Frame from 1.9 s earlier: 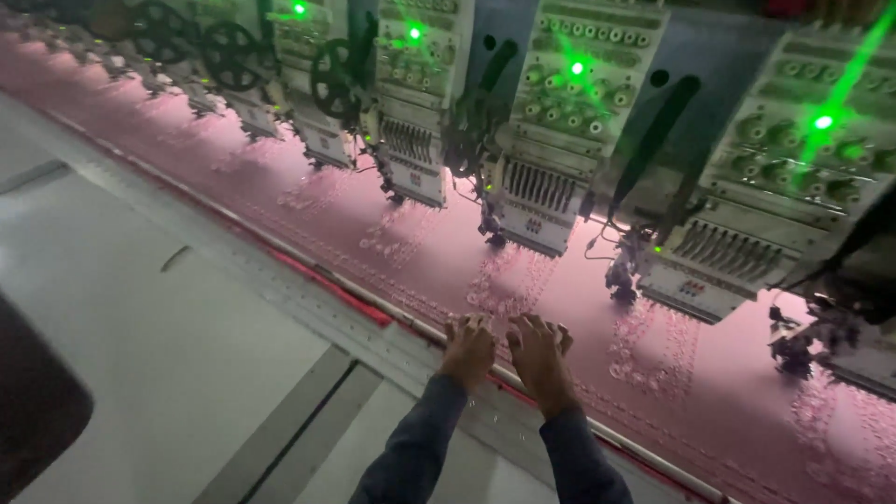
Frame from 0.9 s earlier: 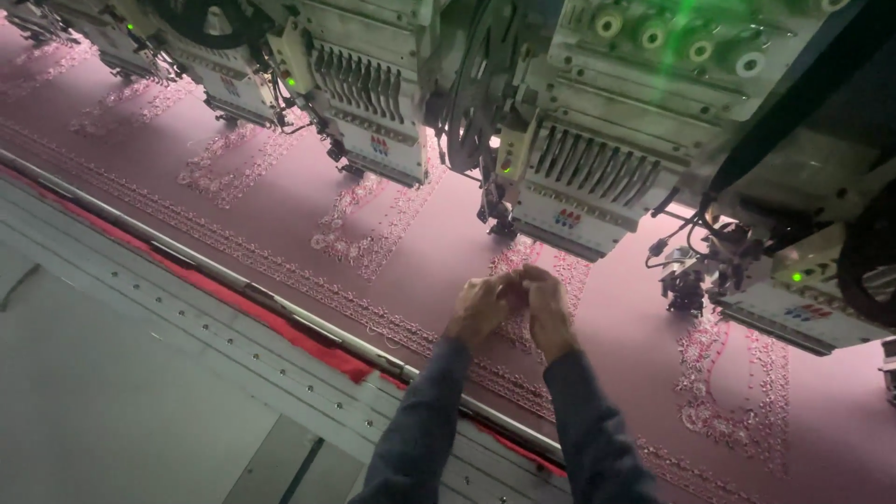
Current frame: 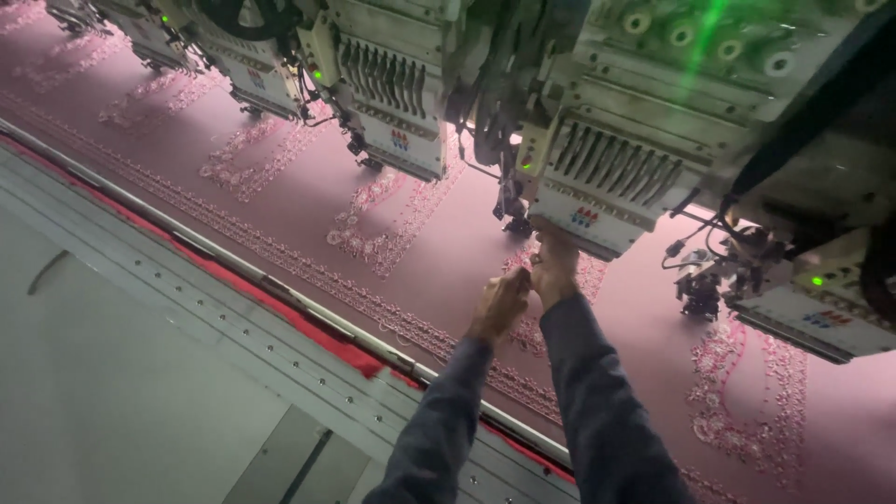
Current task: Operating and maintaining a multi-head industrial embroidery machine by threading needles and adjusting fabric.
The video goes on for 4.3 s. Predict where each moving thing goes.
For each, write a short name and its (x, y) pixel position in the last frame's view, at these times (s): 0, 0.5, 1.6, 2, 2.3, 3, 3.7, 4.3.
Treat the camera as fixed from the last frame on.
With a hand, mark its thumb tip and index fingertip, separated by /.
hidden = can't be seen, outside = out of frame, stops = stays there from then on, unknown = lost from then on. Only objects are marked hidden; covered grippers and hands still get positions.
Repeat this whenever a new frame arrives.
loose pale pink thread: hidden hidden (604, 370) (608, 368) (619, 368) (639, 388) (639, 344) (668, 370)
left hand: (523, 292)/(529, 284) (597, 329)/(604, 332) (697, 337)/(694, 336) (714, 342)/(711, 341) (721, 353)/(719, 354) (750, 385)/(749, 380) (718, 326)/(713, 326) (774, 369)/(778, 369)
right hand: (533, 230)/(539, 225) (631, 307)/(622, 297) (715, 335)/(717, 333) (742, 335)/(734, 334) (785, 325)/(767, 329) (818, 429)/(816, 423) (781, 382)/(773, 373) (767, 347)/(760, 342)

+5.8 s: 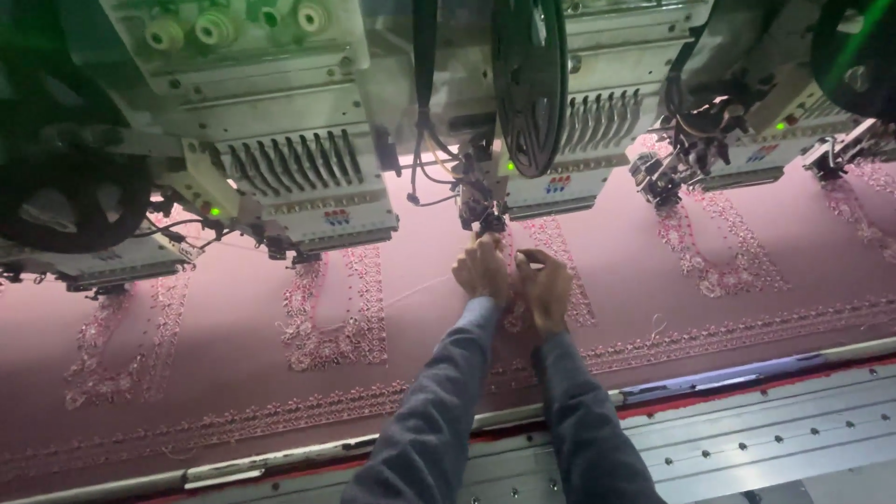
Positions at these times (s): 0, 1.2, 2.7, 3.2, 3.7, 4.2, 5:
loose pale pink thread: (419, 288) (430, 303) hidden hidden hidden hidden hidden
left hand: (493, 241)/(495, 243) (524, 233)/(524, 232) outside unknown
right hand: (518, 255)/(520, 249) (517, 211)/(515, 211) unknown

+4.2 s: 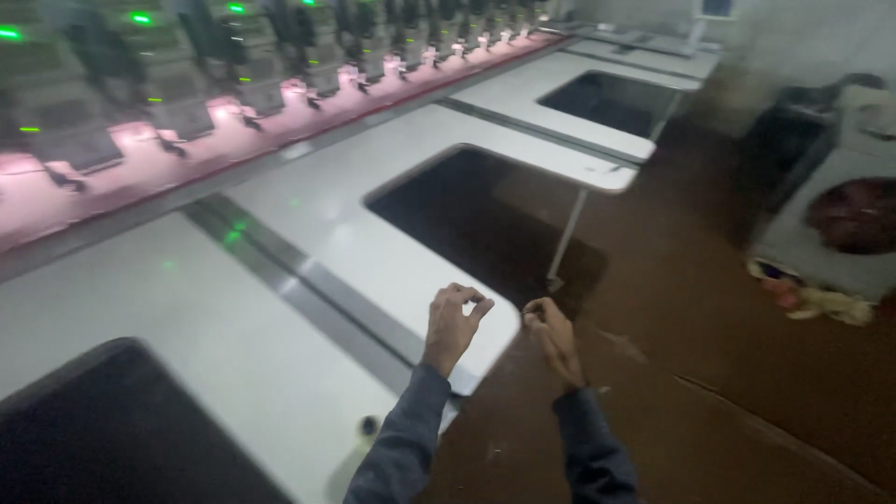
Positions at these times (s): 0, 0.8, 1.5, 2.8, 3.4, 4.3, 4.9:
left hand: (494, 301)/(484, 305) (475, 327)/(470, 316) (379, 329)/(372, 323) (22, 280)/(18, 283) outside outside outside
right hand: (529, 316)/(526, 308) (484, 339)/(473, 321) (381, 330)/(377, 321) (42, 266)/(40, 266) outside stops

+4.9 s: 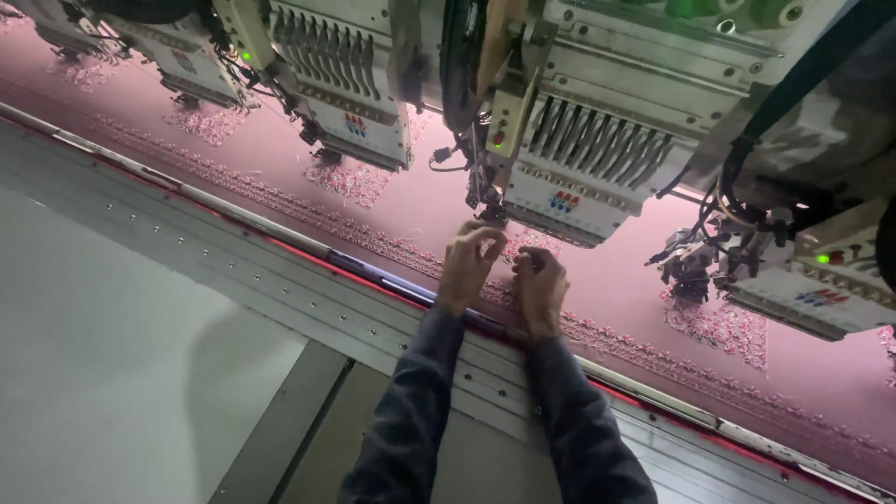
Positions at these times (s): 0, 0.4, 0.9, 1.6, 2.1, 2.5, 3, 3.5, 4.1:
left hand: (506, 247)/(509, 242) (506, 260)/(512, 256) (492, 279)/(503, 268) (508, 272)/(515, 260) (660, 337)/(655, 336) (699, 308)/(708, 294) (697, 316)/(704, 311) (747, 345)/(747, 343) (731, 344)/(742, 346)
right hand: (522, 254)/(518, 250) (517, 223)/(515, 224) (518, 229)/(511, 222) (517, 226)/(515, 223) (665, 358)/(662, 347) (730, 363)/(724, 352) (716, 333)/(710, 325) (748, 324)/(735, 317) (773, 302)/(762, 313)

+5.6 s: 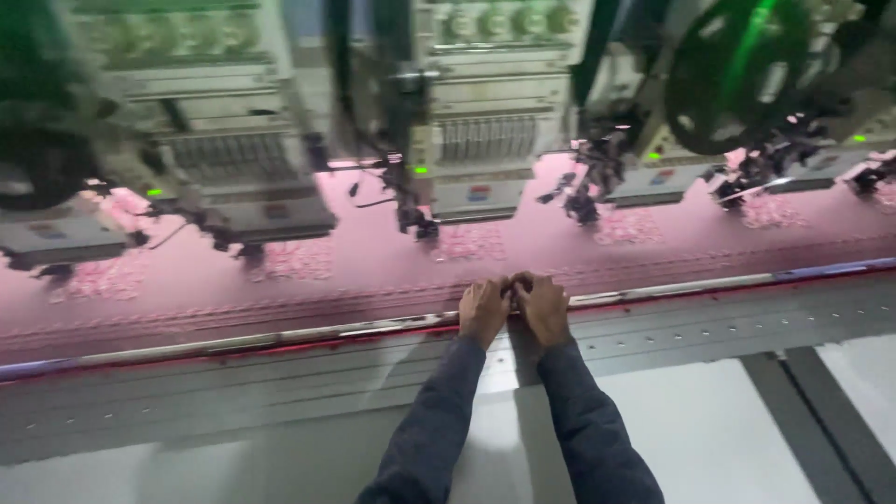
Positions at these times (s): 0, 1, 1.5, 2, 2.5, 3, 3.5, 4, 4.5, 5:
left hand: (510, 294)/(510, 290) (545, 214)/(543, 215) (548, 225)/(547, 219) (568, 247)/(571, 244) (574, 243)/(579, 239) (585, 243)/(590, 236) (587, 379)/(601, 374) outside unknown
right hand: (518, 284)/(512, 283) (562, 259)/(562, 257) (559, 233)/(557, 227) (574, 222)/(570, 225) (573, 204)/(568, 200) (590, 230)/(585, 220) (593, 349)/(579, 334) outside unknown

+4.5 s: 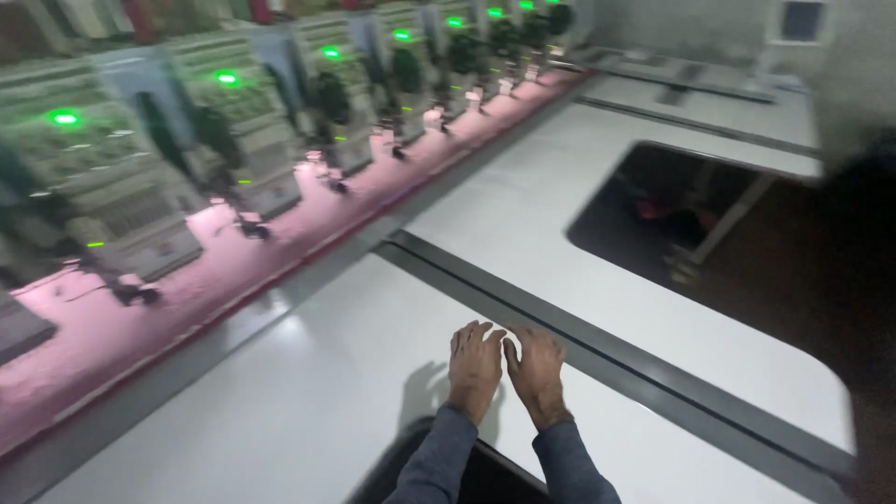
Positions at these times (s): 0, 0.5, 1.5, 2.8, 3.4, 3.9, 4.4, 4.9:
left hand: (496, 345)/(503, 336) (641, 401)/(651, 393) (695, 447)/(723, 429) (506, 345)/(508, 321) (404, 366)/(394, 344) (285, 317)/(281, 298) (187, 306)/(180, 295) (94, 303)/(88, 292)
right hand: (504, 339)/(507, 330) (650, 401)/(663, 389) (741, 440)/(743, 433) (520, 330)/(514, 319) (417, 348)/(407, 341) (291, 299)/(285, 295) (184, 286)/(178, 286) (97, 287)/(90, 289)

